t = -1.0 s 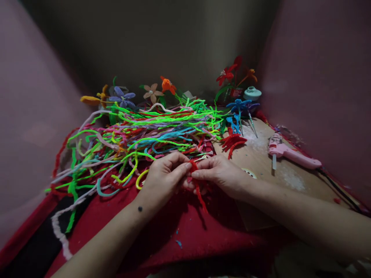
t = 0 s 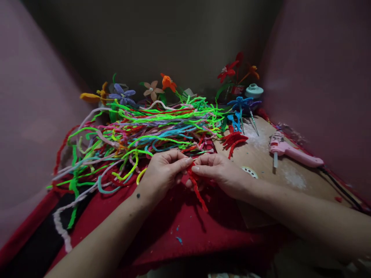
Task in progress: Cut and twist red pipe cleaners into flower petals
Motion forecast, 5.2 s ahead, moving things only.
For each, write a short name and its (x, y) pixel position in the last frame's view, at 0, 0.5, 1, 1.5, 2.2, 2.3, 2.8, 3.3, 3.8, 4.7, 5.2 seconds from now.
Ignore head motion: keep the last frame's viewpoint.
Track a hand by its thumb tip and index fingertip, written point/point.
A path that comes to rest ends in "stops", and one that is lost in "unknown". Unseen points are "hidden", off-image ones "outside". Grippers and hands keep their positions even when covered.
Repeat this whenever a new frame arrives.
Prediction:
red pipe cleaner: (193, 176) (196, 167) (204, 156) (204, 156) (202, 159) (202, 158) (197, 161) (199, 155) (196, 156) (195, 163) (194, 164)
left hand: (194, 159)/(188, 167) (198, 160)/(192, 159) (207, 172)/(203, 178) (211, 183)/(206, 192) (199, 179)/(209, 176) (198, 177)/(209, 177) (191, 175)/(197, 177) (197, 178)/(203, 173) (196, 164)/(192, 153) (195, 171)/(192, 163) (195, 171)/(193, 162)
right hand: (190, 168)/(191, 175) (192, 167)/(195, 171) (201, 156)/(208, 160) (200, 155)/(209, 159) (199, 158)/(202, 161) (199, 160)/(202, 162) (200, 174)/(197, 172) (196, 168)/(198, 167) (195, 170)/(197, 172) (199, 178)/(192, 176) (194, 172)/(196, 172)

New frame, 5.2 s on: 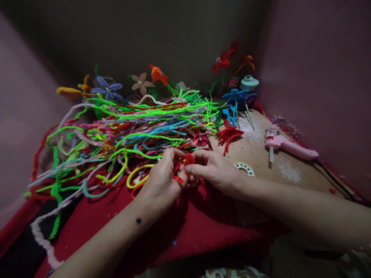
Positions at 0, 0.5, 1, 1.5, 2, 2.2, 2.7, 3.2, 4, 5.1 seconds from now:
red pipe cleaner: (187, 162) (191, 156) (194, 157) (191, 155) (192, 157) (192, 154) (190, 158) (188, 159) (192, 156) (191, 154)
left hand: (188, 170)/(187, 160) (184, 170)/(191, 166) (183, 169)/(186, 171) (185, 172)/(184, 173) (190, 176)/(189, 178) (188, 174)/(195, 169) (191, 168)/(183, 144) (198, 171)/(198, 168) (190, 177)/(192, 181) (191, 163)/(190, 169)
right hand: (187, 171)/(189, 171) (191, 157)/(197, 159) (191, 160)/(197, 160) (193, 163)/(194, 161) (191, 163)/(191, 164) (191, 163)/(192, 163) (189, 165)/(191, 167) (189, 156)/(194, 162) (193, 153)/(194, 156) (191, 154)/(192, 160)

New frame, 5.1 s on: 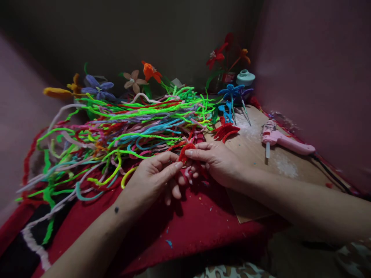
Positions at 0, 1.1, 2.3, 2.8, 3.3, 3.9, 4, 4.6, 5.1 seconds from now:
red pipe cleaner: (185, 153) (178, 149) (183, 151) (185, 152) (185, 153) (188, 156) (188, 156) (184, 156) (176, 172)
left hand: (185, 162)/(184, 168) (176, 158)/(174, 159) (187, 167)/(184, 166) (185, 164)/(186, 161) (186, 166)/(186, 164) (186, 166)/(186, 174) (187, 166)/(186, 174) (188, 168)/(183, 172) (181, 168)/(185, 159)
right hand: (185, 154)/(186, 160) (184, 167)/(188, 170) (189, 156)/(191, 159) (184, 163)/(184, 166) (181, 163)/(189, 170) (188, 147)/(192, 158) (187, 148)/(192, 159) (182, 160)/(187, 170) (175, 176)/(183, 186)

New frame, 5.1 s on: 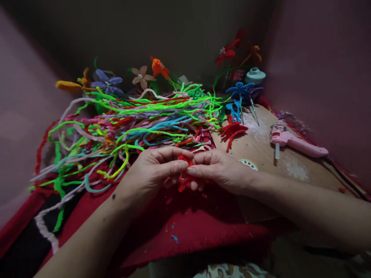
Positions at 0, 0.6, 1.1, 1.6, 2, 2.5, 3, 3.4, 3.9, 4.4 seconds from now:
red pipe cleaner: (184, 168) (188, 173) (186, 174) (187, 175) (186, 169) (188, 168) (190, 152) stops
left hand: (190, 164)/(193, 156) (189, 162)/(191, 166) (187, 163)/(186, 171) (187, 159)/(186, 164) (192, 161)/(191, 164) (186, 161)/(186, 165) (194, 166)/(188, 166) (188, 167)/(191, 153) (194, 159)/(192, 158) (193, 157)/(191, 159)
right hand: (184, 172)/(190, 182) (187, 177)/(192, 187) (185, 177)/(192, 189) (187, 176)/(189, 187) (187, 173)/(189, 186) (183, 172)/(191, 187) (188, 159)/(190, 173) (191, 159)/(199, 171) (192, 155)/(192, 163) (193, 154)/(194, 158)

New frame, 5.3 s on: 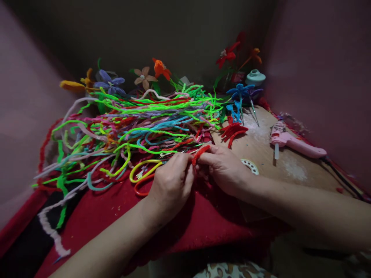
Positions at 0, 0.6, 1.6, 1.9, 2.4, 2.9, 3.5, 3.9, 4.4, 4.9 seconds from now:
red pipe cleaner: (198, 155) (195, 151) (194, 150) (190, 153) (186, 164) (187, 168) (197, 147) stops
left hand: (191, 166)/(194, 166) (196, 158)/(193, 163) (191, 155)/(184, 151) (192, 157)/(191, 156) (191, 159)/(191, 165) (186, 154)/(186, 158) (185, 151)/(183, 165) (202, 164)/(201, 174) (207, 170)/(202, 183) (200, 165)/(196, 159)
right hand: (198, 162)/(198, 165) (197, 161)/(196, 163) (192, 156)/(195, 163) (187, 166)/(192, 174) (186, 175)/(197, 186) (186, 176)/(196, 187) (192, 152)/(199, 162) (191, 154)/(195, 161) (194, 150)/(201, 154) (195, 148)/(200, 161)

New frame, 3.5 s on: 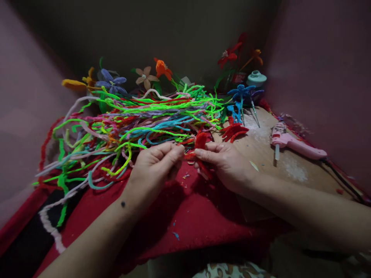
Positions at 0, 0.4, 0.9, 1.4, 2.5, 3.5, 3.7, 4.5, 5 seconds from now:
red pipe cleaner: (198, 148) (199, 147) (202, 147) (199, 147) (192, 154) (194, 151) (196, 151) (199, 152) (202, 155)
left hand: (187, 150)/(184, 165) (203, 164)/(202, 174) (208, 170)/(203, 183) (202, 165)/(197, 159) (198, 158)/(192, 172) (196, 159)/(192, 156) (196, 160)/(193, 156) (195, 158)/(193, 162) (192, 168)/(191, 176)
right hand: (194, 152)/(201, 162) (193, 154)/(196, 161) (195, 150)/(202, 155) (197, 148)/(201, 161) (196, 150)/(199, 162) (194, 151)/(198, 158) (194, 157)/(199, 163) (195, 158)/(194, 162) (197, 163)/(203, 169)

